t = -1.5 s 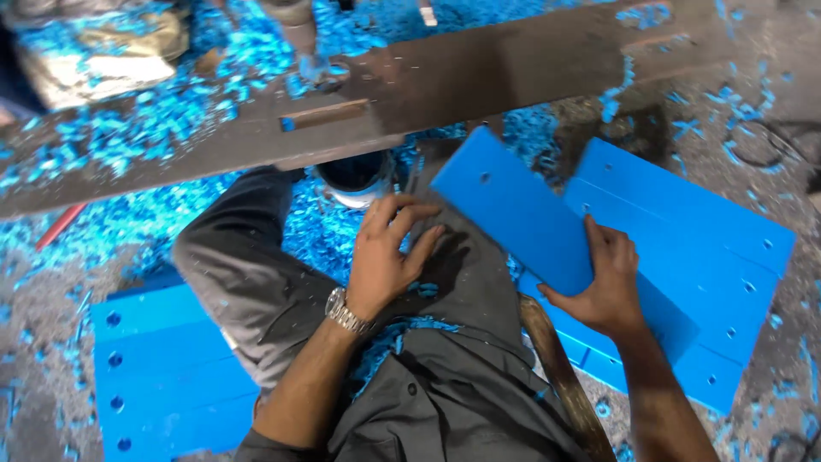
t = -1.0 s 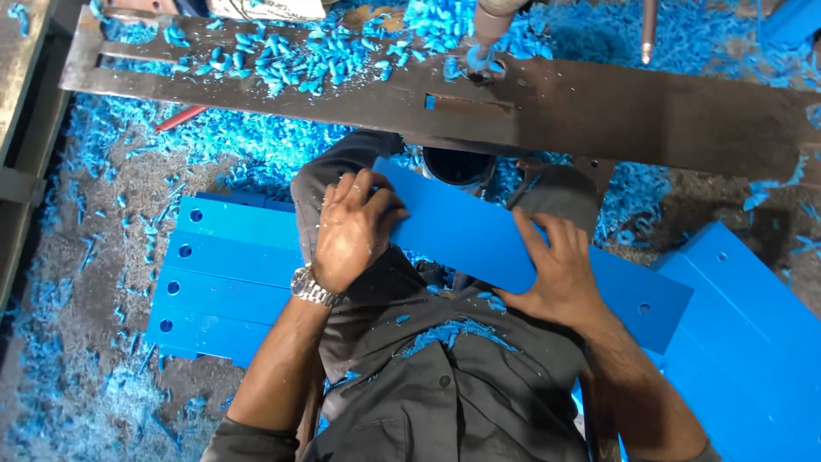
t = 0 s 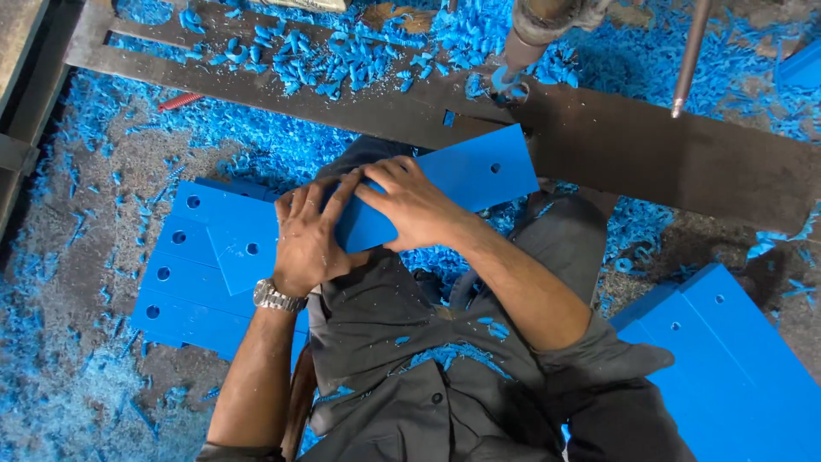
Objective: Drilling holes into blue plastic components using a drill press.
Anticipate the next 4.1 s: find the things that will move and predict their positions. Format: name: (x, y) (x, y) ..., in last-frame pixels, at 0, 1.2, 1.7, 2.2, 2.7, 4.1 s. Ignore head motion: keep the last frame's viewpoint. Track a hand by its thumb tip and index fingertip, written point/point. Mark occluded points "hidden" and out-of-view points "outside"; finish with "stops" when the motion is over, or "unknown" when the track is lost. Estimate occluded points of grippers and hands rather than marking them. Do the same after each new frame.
blue plastic plate with two holes: (372, 209) (351, 218) (380, 197) (393, 175) (385, 186) (397, 175)
drill press feed handle: (690, 56) outside (728, 16) (729, 17) (722, 19) (727, 24)
left hand: (368, 257)/(357, 172) (437, 223)/(429, 155) (464, 192)/(458, 121) (482, 171)/(469, 98) (466, 166)/(440, 97) (487, 173)/(480, 100)
right hand: (384, 245)/(359, 189) outside (686, 50)/(667, 72) (690, 56)/(667, 70) stops

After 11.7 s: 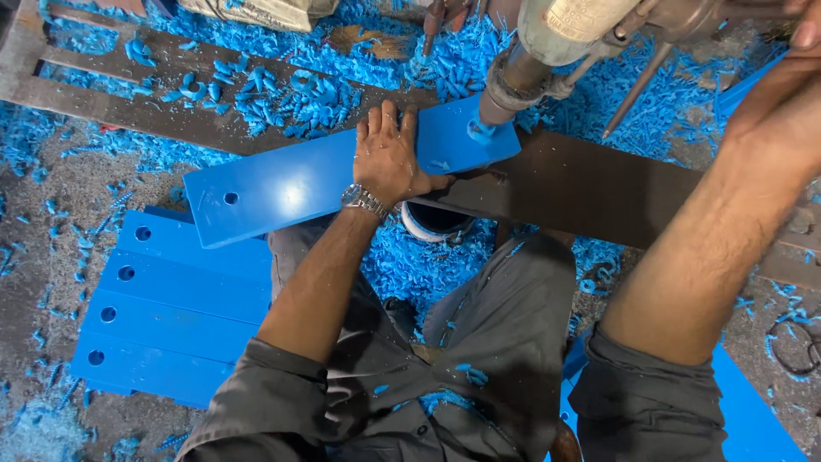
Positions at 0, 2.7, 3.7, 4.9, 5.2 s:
right hand: outside/(809, 61) (790, 84)/(765, 86) (806, 107)/(760, 127) (801, 118)/(749, 130) (802, 118)/(744, 121)

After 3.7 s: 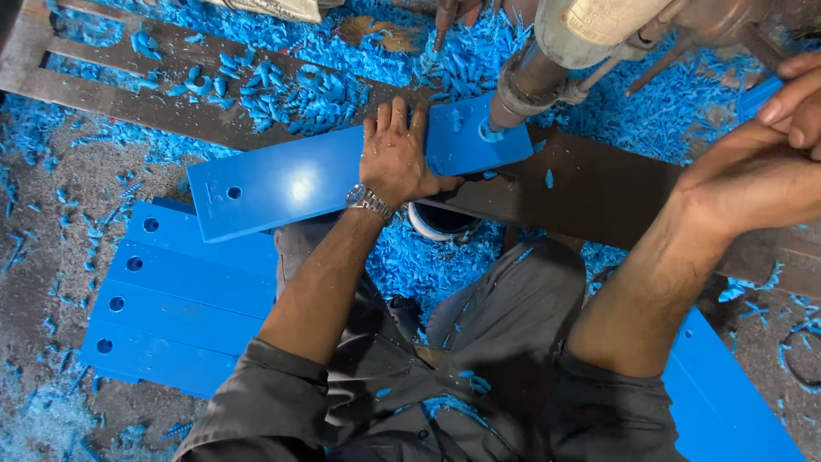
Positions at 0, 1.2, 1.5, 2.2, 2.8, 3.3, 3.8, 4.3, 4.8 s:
blue plastic plate with two holes: (362, 167) (362, 168) (363, 169) (366, 176) (365, 174) (368, 176) (364, 185) (365, 210) (382, 322)
drill press feed handle: (744, 33) (741, 31) (740, 34) (740, 46) (739, 40) (713, 64) (697, 79) (670, 101) (639, 117)
left hand: (455, 185)/(419, 90) (457, 184)/(415, 102) (458, 184)/(415, 104) (457, 188)/(416, 105) (459, 187)/(417, 105) (461, 191)/(419, 109) (458, 197)/(416, 117) (460, 227)/(422, 147) (474, 344)/(457, 260)
right hand: outside/(795, 142) outside/(785, 147) outside/(779, 137) outside/(772, 151) outside/(766, 140) unknown

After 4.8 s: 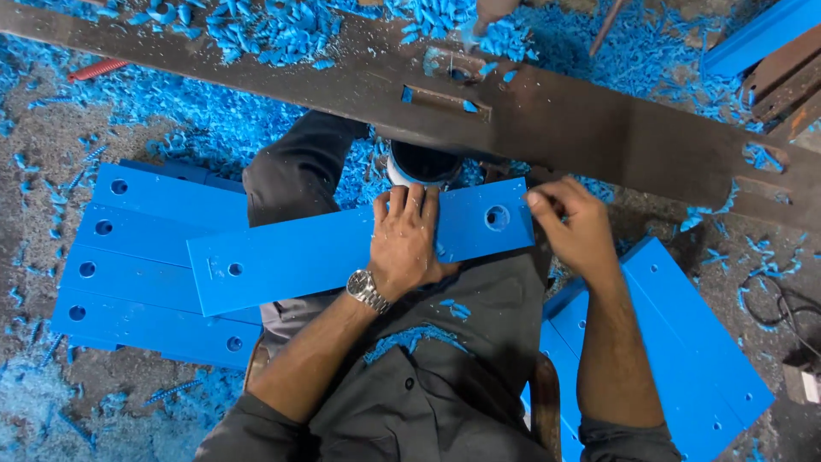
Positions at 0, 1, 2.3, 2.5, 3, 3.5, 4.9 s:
blue plastic plate with two holes: (363, 249) (375, 255) (377, 252) stops
left hand: (453, 267)/(434, 185) (468, 270)/(458, 210) (471, 263)/(466, 210) stops
right hand: (531, 200)/(534, 196) (505, 237)/(511, 233) (508, 251)/(514, 245) (531, 244)/(542, 239) (508, 243)/(515, 239) (588, 247)/(600, 246) (507, 236)/(518, 229)

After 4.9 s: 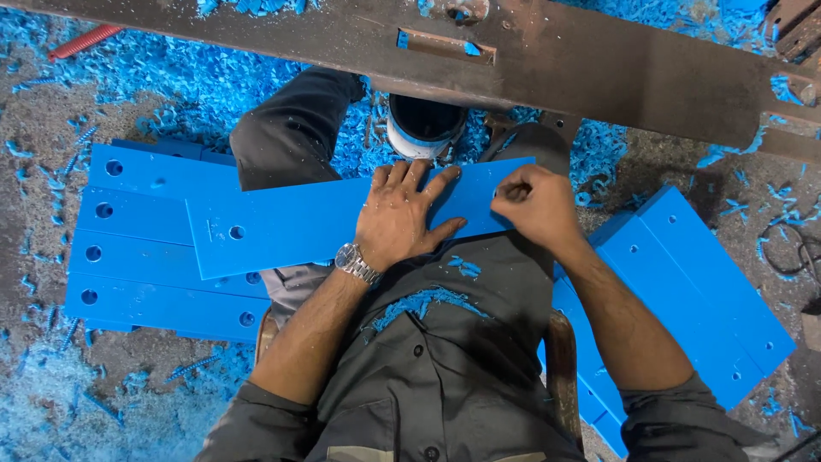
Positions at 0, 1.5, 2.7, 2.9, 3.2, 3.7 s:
blue plastic plate with two holes: (366, 218) (366, 213) (368, 213) (375, 209) (371, 211) (453, 9)
left hand: (463, 224)/(455, 167) (459, 234)/(451, 169) (458, 268)/(458, 228) (458, 288)/(446, 272) (425, 239)/(434, 243) (294, 135)/(283, 101)
right hand: (499, 197)/(509, 189) (503, 210)/(498, 199) (465, 211)/(471, 170) (404, 205)/(411, 165) (350, 217)/(377, 185) (396, 156)/(412, 132)

